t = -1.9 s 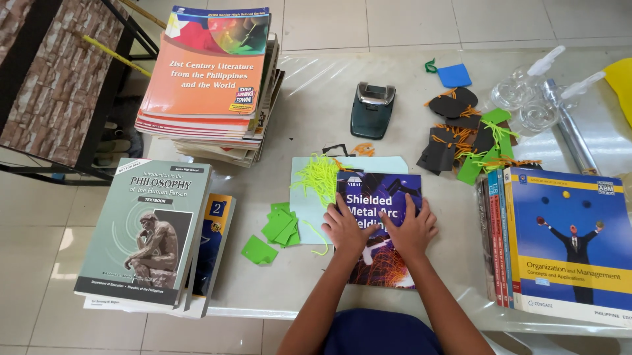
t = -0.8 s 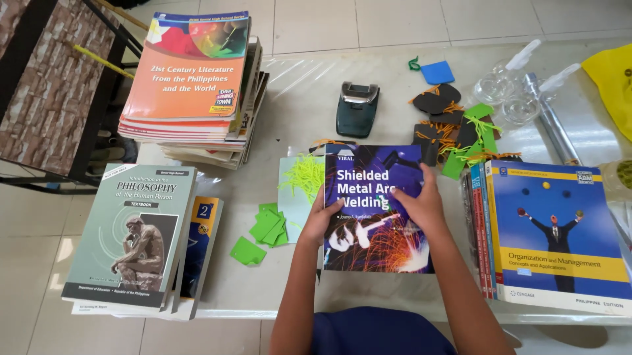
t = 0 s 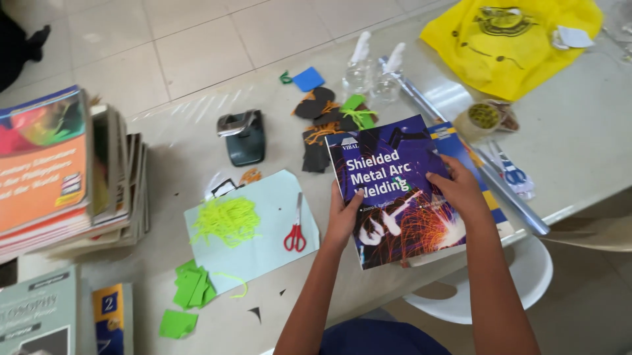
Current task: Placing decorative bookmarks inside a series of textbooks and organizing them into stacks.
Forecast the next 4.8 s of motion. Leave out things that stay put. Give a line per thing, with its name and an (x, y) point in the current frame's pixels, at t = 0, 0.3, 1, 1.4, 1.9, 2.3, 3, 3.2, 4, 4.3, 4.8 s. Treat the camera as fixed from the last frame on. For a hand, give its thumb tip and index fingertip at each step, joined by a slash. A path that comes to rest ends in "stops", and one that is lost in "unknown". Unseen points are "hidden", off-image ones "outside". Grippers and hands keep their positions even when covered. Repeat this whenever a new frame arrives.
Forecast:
purple Shielded Metal Arc Welding textbook: (397, 192) (427, 197) (431, 195) (438, 192) (443, 188) stops
gray-green Philosophy textbook: (30, 325) (30, 325) (30, 325) (30, 325) (30, 325) (30, 325) (30, 325) (30, 325) (27, 349) (53, 342) (85, 338)
left hand: (361, 191)/(350, 175) (393, 199)/(371, 176) (414, 195)/(369, 172) (417, 192)/(373, 172) (358, 164)/(329, 153) (287, 170)/(255, 164) (125, 250)/(66, 254) (68, 292)/outside (21, 354)/outside outside outside
right hand: (431, 176)/(434, 157) (456, 181)/(463, 165) (460, 167)/(472, 166) (461, 157)/(474, 156) (371, 145)/(384, 123) (291, 157)/(295, 131) (130, 249)/(118, 212) (75, 293)/(58, 256) (51, 352)/(44, 322) (79, 323)/(68, 284) (114, 303)/(128, 261)

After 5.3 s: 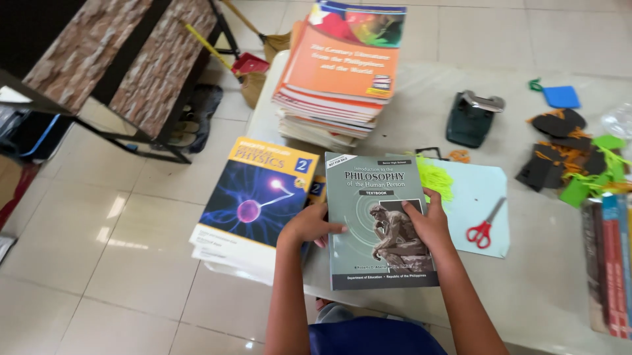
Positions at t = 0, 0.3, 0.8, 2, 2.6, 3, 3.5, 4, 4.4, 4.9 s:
gray-green Philosophy textbook: (380, 221) (432, 231) (469, 239) (465, 237) (465, 237) (465, 237) (465, 237) (465, 237) (465, 237) (472, 240)
black bookmark with orange tassel: hidden hidden hidden (545, 177) (542, 184) (541, 209) (564, 223) (556, 236) (558, 230) (515, 203)
left hand: (346, 227)/(335, 219) (396, 236)/(388, 224) (432, 236)/(418, 238) (529, 196)/(512, 187) (543, 185)/(520, 183) (535, 194)/(523, 200) (561, 216)/(550, 202) (535, 216)/(532, 210) (522, 245)/(493, 207) (487, 230)/(484, 203)
right hand: (405, 203)/(424, 190) (457, 216)/(481, 202) (500, 235)/(525, 219) (537, 203)/(554, 186) (558, 199)/(559, 194) (543, 212)/(548, 201) (561, 225)/(587, 205) (563, 237)/(580, 219) (564, 231)/(572, 222) (525, 203)/(528, 196)

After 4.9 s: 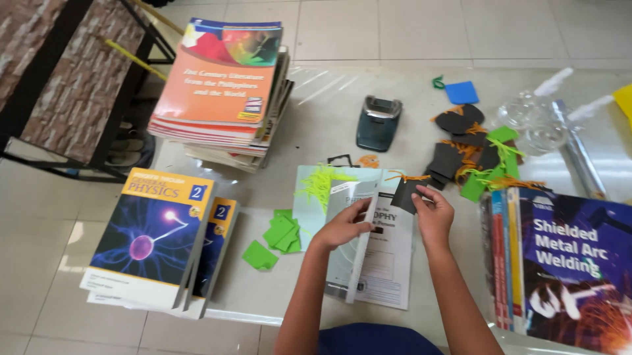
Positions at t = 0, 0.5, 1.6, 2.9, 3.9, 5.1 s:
gray-green Philosophy textbook: (370, 237) (330, 239) (324, 245) (358, 245) (396, 249) (393, 253)
black bookmark with orange tassel: (407, 195) (336, 195) (349, 192) (366, 202) (369, 185) hidden
left hand: (371, 228)/(374, 200) (260, 234)/(261, 204) (261, 236)/(260, 208) (304, 220)/(309, 194) (366, 228)/(363, 205) (371, 228)/(367, 203)
right hand: (415, 194)/(419, 187) (340, 204)/(342, 185) (349, 201)/(359, 184) (370, 205)/(372, 190) (429, 196)/(437, 196) (411, 231)/(444, 219)

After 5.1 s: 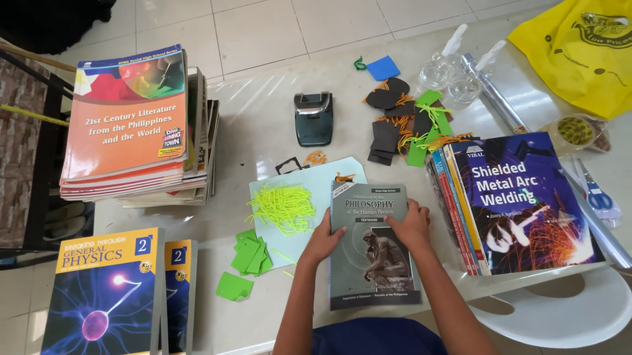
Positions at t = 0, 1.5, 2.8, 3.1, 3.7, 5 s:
gray-green Philosophy textbook: (373, 245) (510, 222) (508, 211) (510, 213) (531, 204) (531, 204)
left hand: (345, 228)/(335, 204) (473, 196)/(452, 174) (485, 190)/(453, 168) (485, 192)/(452, 169) (417, 163)/(380, 148) (131, 292)/(76, 294)
right hand: (384, 218)/(412, 196) (567, 203)/(575, 185) (547, 184)/(570, 175) (545, 185)/(569, 174) (440, 163)/(464, 132) (137, 292)/(122, 247)

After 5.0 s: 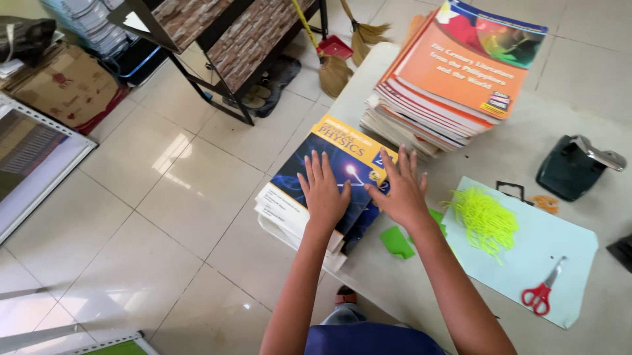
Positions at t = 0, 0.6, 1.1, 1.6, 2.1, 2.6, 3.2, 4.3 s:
yellow and blue General Physics 2 textbook: (331, 183) (330, 189) (349, 195) (371, 205) (466, 240) (545, 304) (560, 316) (567, 323)
left hand: (349, 183)/(322, 154) (321, 184)/(286, 170) (336, 199)/(294, 194) (356, 206)/(326, 199) (446, 239)/(411, 222) (508, 297)/(485, 269) (516, 297)/(495, 275) outside
right hand: (365, 187)/(383, 147) (346, 198)/(354, 178) (365, 194)/(402, 180) (392, 206)/(400, 198) (487, 248)/(490, 241) (571, 318)/(576, 312) (582, 327)/outside outside

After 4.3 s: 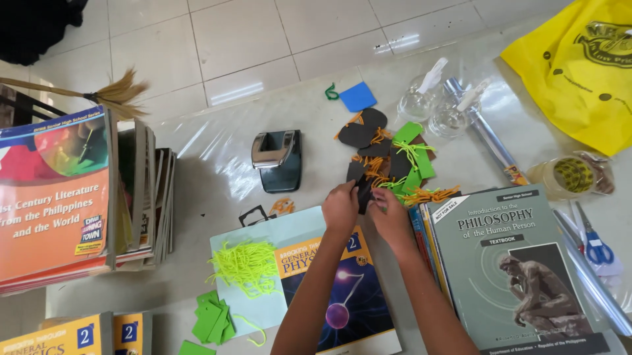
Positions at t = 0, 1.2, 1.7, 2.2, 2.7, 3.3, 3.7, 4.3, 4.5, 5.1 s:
yellow and blue General Physics 2 textbook: (336, 301) (336, 301) (336, 301) (325, 301) (301, 328) (282, 324) (282, 331) (322, 298) (319, 297) (317, 295)
black bookmark with orange tassel: (365, 193) (344, 259) (362, 264) (375, 274) (316, 265) (268, 274) (272, 268) (258, 245) stops
left hand: (355, 188)/(352, 180) (332, 226)/(333, 222) (370, 263)/(342, 236) (358, 263)/(333, 230) (246, 309)/(239, 277) (203, 319)/(196, 295) (221, 312)/(221, 285) (294, 277)/(284, 255) (304, 270)/(282, 251) (306, 272)/(262, 265)
right hand: (370, 203)/(374, 190) (347, 223)/(343, 220) (366, 246)/(372, 221) (384, 258)/(387, 237) (331, 258)/(327, 240) (287, 268)/(279, 250) (287, 264)/(280, 247) (333, 223)/(329, 221) (336, 214)/(331, 221) (322, 291)/(321, 249)

